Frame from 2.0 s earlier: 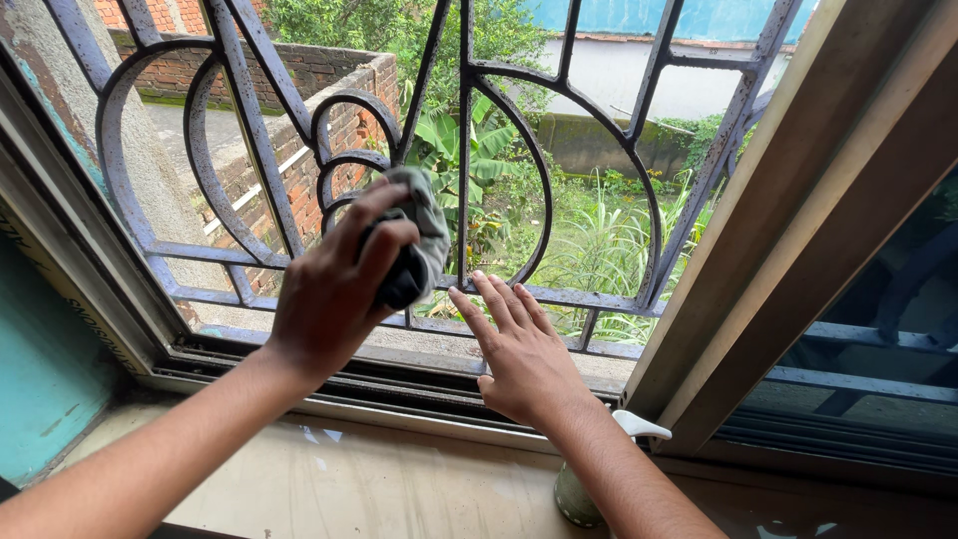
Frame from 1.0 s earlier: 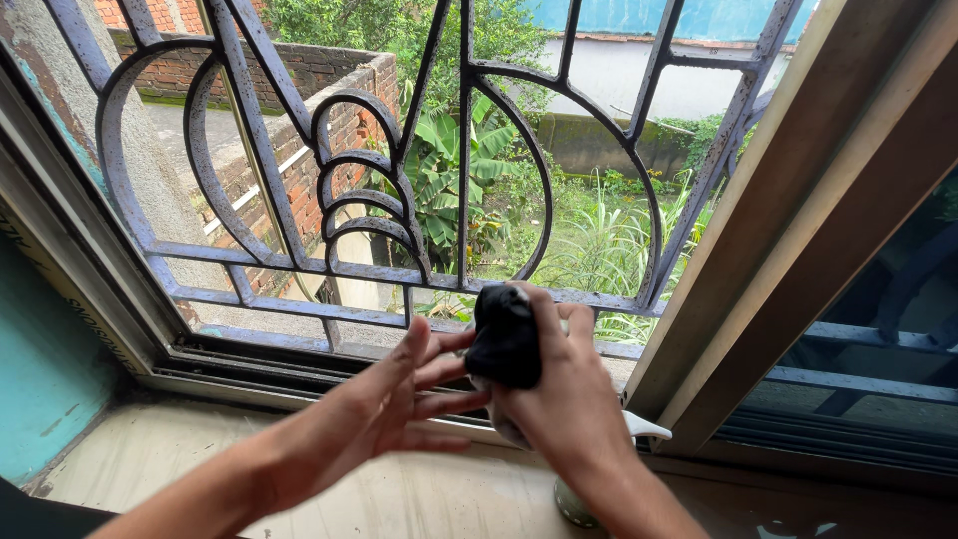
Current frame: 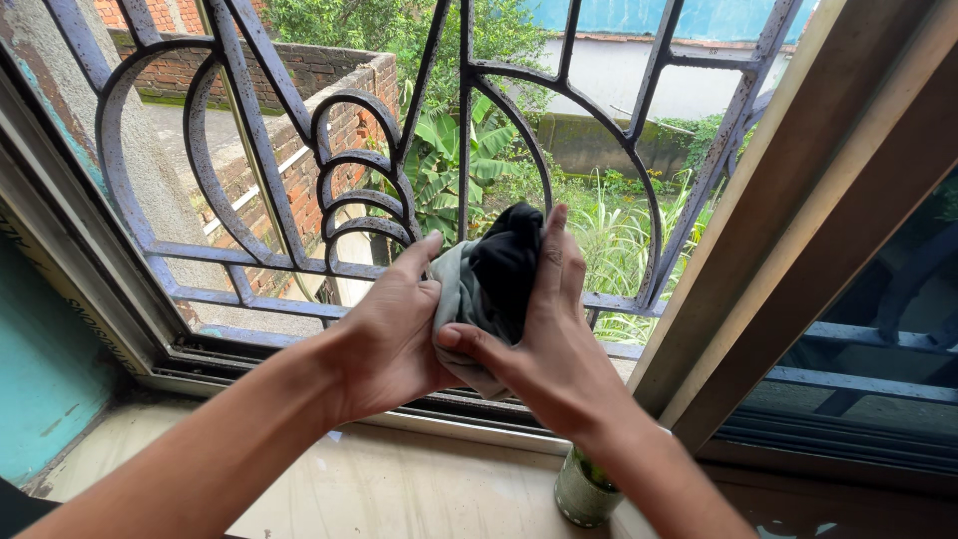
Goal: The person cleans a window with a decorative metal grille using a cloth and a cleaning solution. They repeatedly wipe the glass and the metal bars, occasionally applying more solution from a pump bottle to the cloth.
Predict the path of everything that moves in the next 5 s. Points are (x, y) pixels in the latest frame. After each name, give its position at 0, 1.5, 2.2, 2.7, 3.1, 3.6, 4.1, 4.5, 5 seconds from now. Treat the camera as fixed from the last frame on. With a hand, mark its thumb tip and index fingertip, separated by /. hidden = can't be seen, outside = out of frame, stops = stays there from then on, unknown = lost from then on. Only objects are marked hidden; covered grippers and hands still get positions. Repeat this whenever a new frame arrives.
grey and black cloth: (488, 292) (486, 176) (547, 165) (562, 195) (566, 266) (581, 256) (591, 279) (586, 291) (494, 229)
left hand: (442, 235)/(525, 282) (411, 272)/(438, 168) (422, 273)/(417, 188) (421, 275)/(404, 196) (416, 270)/(409, 200) (414, 318)/(434, 279) (410, 326)/(441, 277) stops
right hand: (447, 339)/(577, 208) (472, 240)/(475, 135) (527, 238)/(561, 121) (540, 265)/(597, 142) (560, 297)/(584, 193) (585, 243)/(628, 184) (608, 232)/(578, 254) (597, 246)/(574, 269) (495, 300)/(525, 175)

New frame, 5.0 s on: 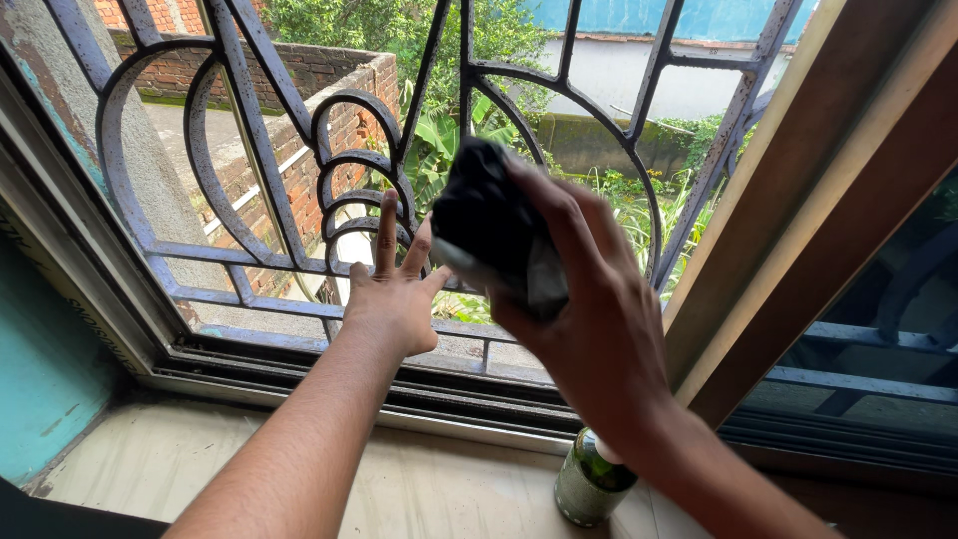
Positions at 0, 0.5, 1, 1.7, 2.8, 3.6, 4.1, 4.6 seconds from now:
grey and black cloth: (494, 228) (465, 264) (464, 260) (448, 275) (412, 362) (350, 261) (284, 251) (308, 226)
left hand: (407, 328)/(436, 277) (399, 321)/(443, 268) (399, 318)/(447, 258) (402, 311)/(449, 247) (347, 338)/(390, 317) (405, 259)/(283, 221) (351, 253)/(223, 240) (360, 270)/(268, 190)
right hand: (495, 298)/(526, 173) (487, 317)/(461, 230) (488, 314)/(465, 220) (466, 325)/(449, 236) (474, 290)/(482, 286) (540, 227)/(561, 155) stops

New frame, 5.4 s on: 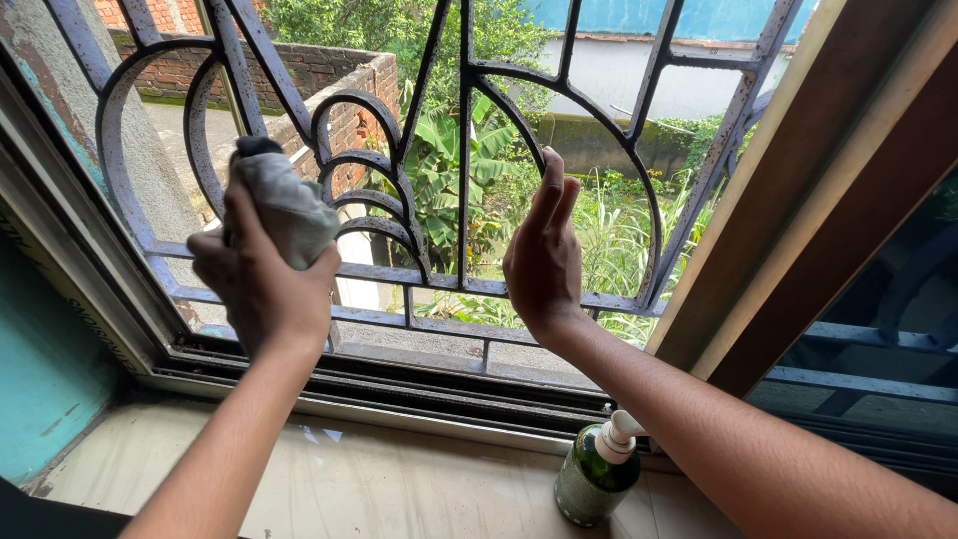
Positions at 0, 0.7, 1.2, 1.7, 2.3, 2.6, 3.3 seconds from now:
grey and black cloth: (284, 207) (324, 194) (333, 187) (368, 214) (369, 186) (362, 236) (381, 260)
left hand: (333, 254)/(238, 161) (363, 249)/(274, 149) (370, 250)/(314, 129) (377, 276)/(387, 157) (364, 243)/(407, 139) (364, 303)/(377, 184) (386, 323)/(380, 201)

